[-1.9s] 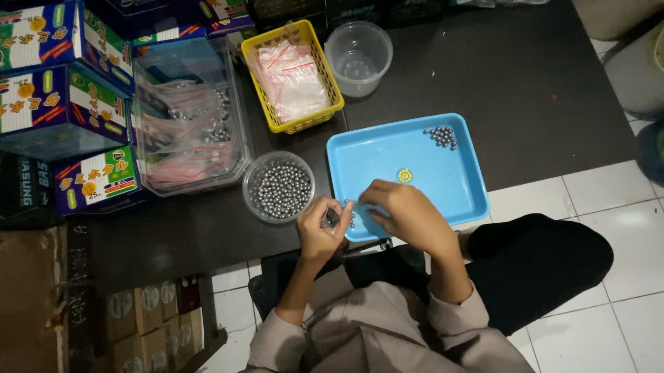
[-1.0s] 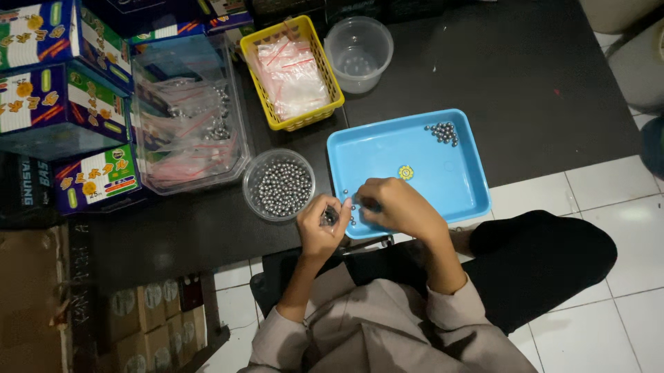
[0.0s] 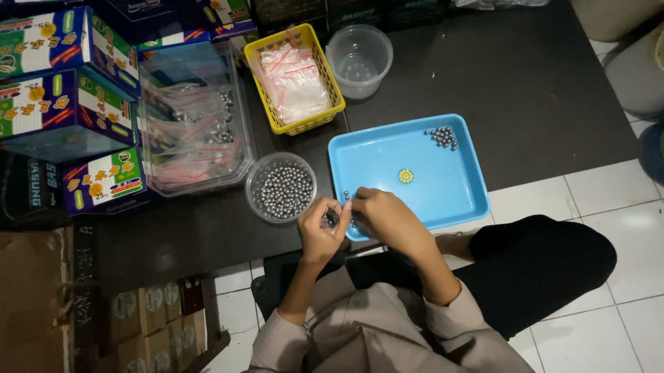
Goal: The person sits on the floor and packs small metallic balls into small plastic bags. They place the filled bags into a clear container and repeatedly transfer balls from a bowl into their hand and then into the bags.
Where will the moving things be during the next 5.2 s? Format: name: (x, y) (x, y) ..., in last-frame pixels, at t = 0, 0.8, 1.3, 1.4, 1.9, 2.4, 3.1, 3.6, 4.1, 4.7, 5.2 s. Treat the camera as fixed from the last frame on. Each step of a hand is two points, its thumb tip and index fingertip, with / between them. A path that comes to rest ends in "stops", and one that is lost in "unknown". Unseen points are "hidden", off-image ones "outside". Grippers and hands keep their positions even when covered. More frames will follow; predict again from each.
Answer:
small zip bag of metal balls: (330, 218) (330, 218) (330, 221) (327, 222) (331, 218) (331, 220) (332, 219) (331, 218) (331, 221) (334, 222) (329, 231)
left hand: (350, 202)/(340, 217) (349, 202)/(341, 216) (342, 210)/(340, 214) (341, 209)/(337, 213) (348, 203)/(340, 217) (345, 203)/(340, 218) (347, 204)/(342, 217) (347, 201)/(340, 217) (339, 212)/(337, 215) (350, 218)/(337, 217) (347, 235)/(328, 210)
right hand: (363, 221)/(358, 217) (360, 213)/(356, 209) (336, 219)/(334, 217) (330, 223)/(329, 220) (353, 205)/(346, 192) (348, 200)/(351, 197) (363, 214)/(355, 207) (359, 225)/(357, 222) (336, 220)/(334, 219) (334, 239)/(340, 234) (341, 233)/(341, 234)

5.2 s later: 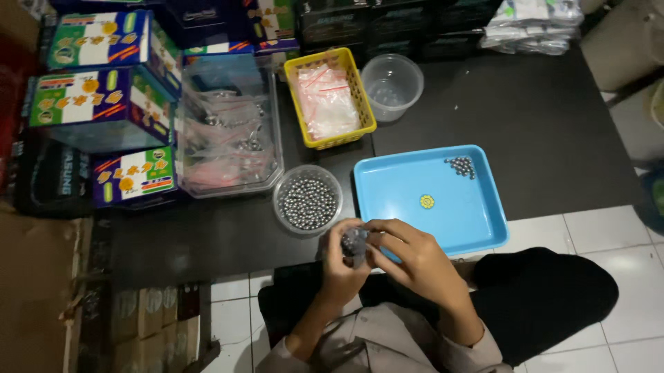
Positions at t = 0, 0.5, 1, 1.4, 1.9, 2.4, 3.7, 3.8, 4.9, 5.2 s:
small zip bag of metal balls: (354, 243) (417, 221) (422, 216) (424, 220) (427, 223) (426, 220) (423, 226) stops
left hand: (368, 249)/(353, 223) (414, 217)/(419, 216) (418, 215)/(421, 209) (419, 219)/(423, 216) (416, 222)/(427, 220) (423, 223)/(425, 221) stops
right hand: (369, 247)/(369, 247) (439, 223)/(435, 222) (435, 214)/(438, 202) (431, 222)/(438, 213) (435, 223)/(450, 220) (435, 225)/(447, 225) (430, 227)/(439, 226) (430, 227)/(442, 226) (428, 227)/(434, 225) (428, 226)/(437, 230)

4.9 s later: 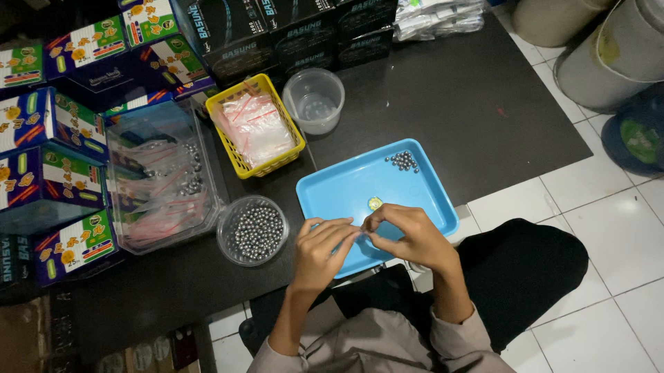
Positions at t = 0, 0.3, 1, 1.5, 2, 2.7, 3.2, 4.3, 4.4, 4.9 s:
small zip bag of metal balls: (361, 234) (361, 234) (351, 232) (247, 175) (118, 82) (160, 128) (156, 138) (161, 147) stops
left hand: (357, 232)/(361, 232) (358, 232)/(362, 233) (334, 233)/(342, 235) (171, 138)/(176, 119) (173, 132)/(179, 136) (169, 159)/(175, 141) (171, 155)/(173, 155) (234, 187)/(233, 173) (258, 182)/(257, 168) (273, 182)/(269, 168)
right hand: (366, 233)/(369, 231) (366, 232)/(372, 235) (369, 223)/(378, 239) (272, 172)/(275, 165) (149, 77)/(139, 65) (169, 127)/(156, 116) (172, 139)/(154, 122) (297, 166)/(287, 160) (290, 152)/(286, 148) (284, 150)/(289, 147)

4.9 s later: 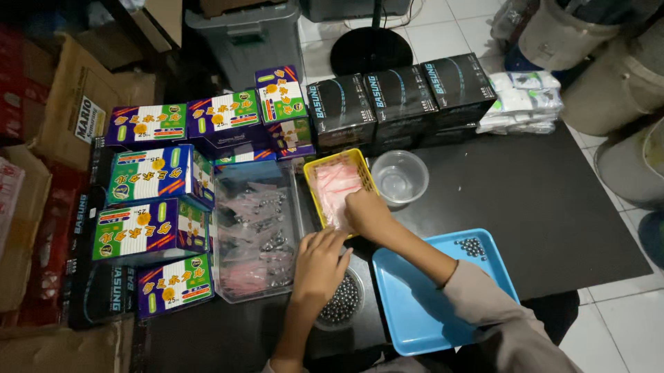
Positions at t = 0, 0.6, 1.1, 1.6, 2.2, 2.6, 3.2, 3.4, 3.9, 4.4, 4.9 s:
small clear zip bag: (345, 210) (440, 287) (469, 318) (467, 326) (473, 327) (462, 329) (460, 332) (457, 333) (459, 334) (421, 338) (425, 329)
left hand: (351, 250)/(348, 234) (412, 279)/(410, 254) (465, 319)/(456, 297) (478, 327)/(464, 296) (498, 348)/(475, 314) (463, 321)/(470, 320) (454, 330)/(471, 303) (462, 330)/(461, 334) (468, 326)/(460, 331) (438, 323)/(431, 339) (439, 316)/(428, 327)
right hand: (351, 210)/(356, 208) (441, 280)/(436, 289) (488, 345)/(472, 315) (484, 346)/(484, 337) (489, 344)/(489, 337) (484, 335)/(475, 342) (483, 346)/(482, 344) (486, 359)/(467, 354) (505, 358)/(472, 353) (497, 270)/(479, 244) (465, 264)/(464, 234)

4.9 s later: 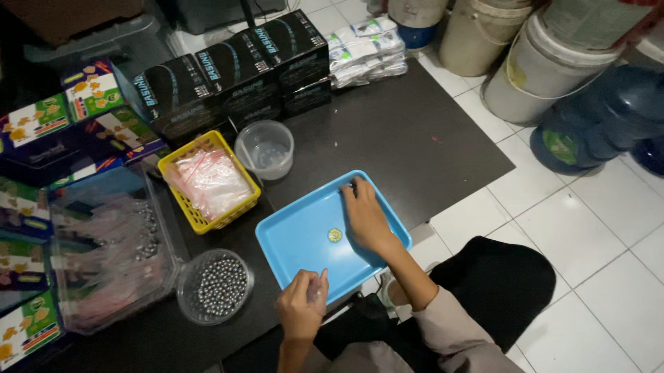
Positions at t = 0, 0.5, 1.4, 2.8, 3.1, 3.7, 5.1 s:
small clear zip bag: (313, 290) (312, 290) (306, 291) (298, 300) (286, 307) (248, 336) (284, 297)
bunch of small metal balls: (354, 190) (333, 216) (292, 231) (268, 281) (264, 328) stops
left hand: (326, 272)/(316, 286) (327, 274)/(316, 292) (323, 276)/(311, 290) (312, 278)/(302, 302) (296, 286)/(292, 309) (266, 309)/(260, 335) (310, 285)/(296, 294)
right hand: (356, 217)/(344, 187) (352, 240)/(330, 208) (322, 222)/(307, 201) (286, 259)/(274, 274) (294, 259)/(274, 254) (335, 291)/(317, 279) (282, 303)/(279, 306)

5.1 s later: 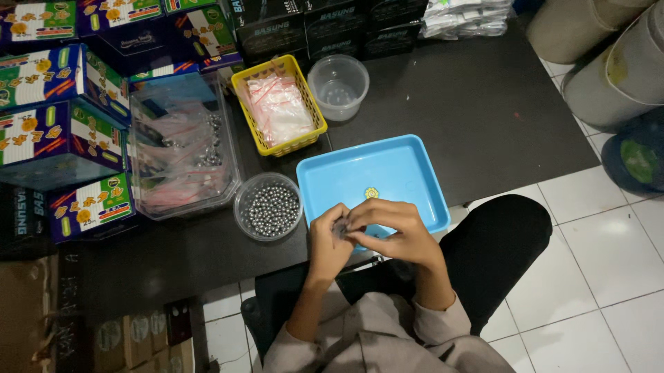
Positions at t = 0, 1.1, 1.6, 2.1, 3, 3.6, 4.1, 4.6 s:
small clear zip bag: (341, 228) (343, 212) (337, 214) stops
left hand: (361, 227)/(347, 231) (359, 207)/(352, 215) (364, 201)/(346, 218) (364, 199)/(347, 218) (360, 197)/(346, 217) (361, 208)/(348, 216) (353, 213)/(348, 218) (362, 204)/(349, 217)
right hand: (347, 230)/(346, 231) (365, 209)/(359, 218) (389, 231)/(379, 225) (377, 241)/(376, 237) (374, 243)/(370, 237) (358, 206)/(357, 205) (344, 217)/(345, 218) (381, 191)/(377, 184)

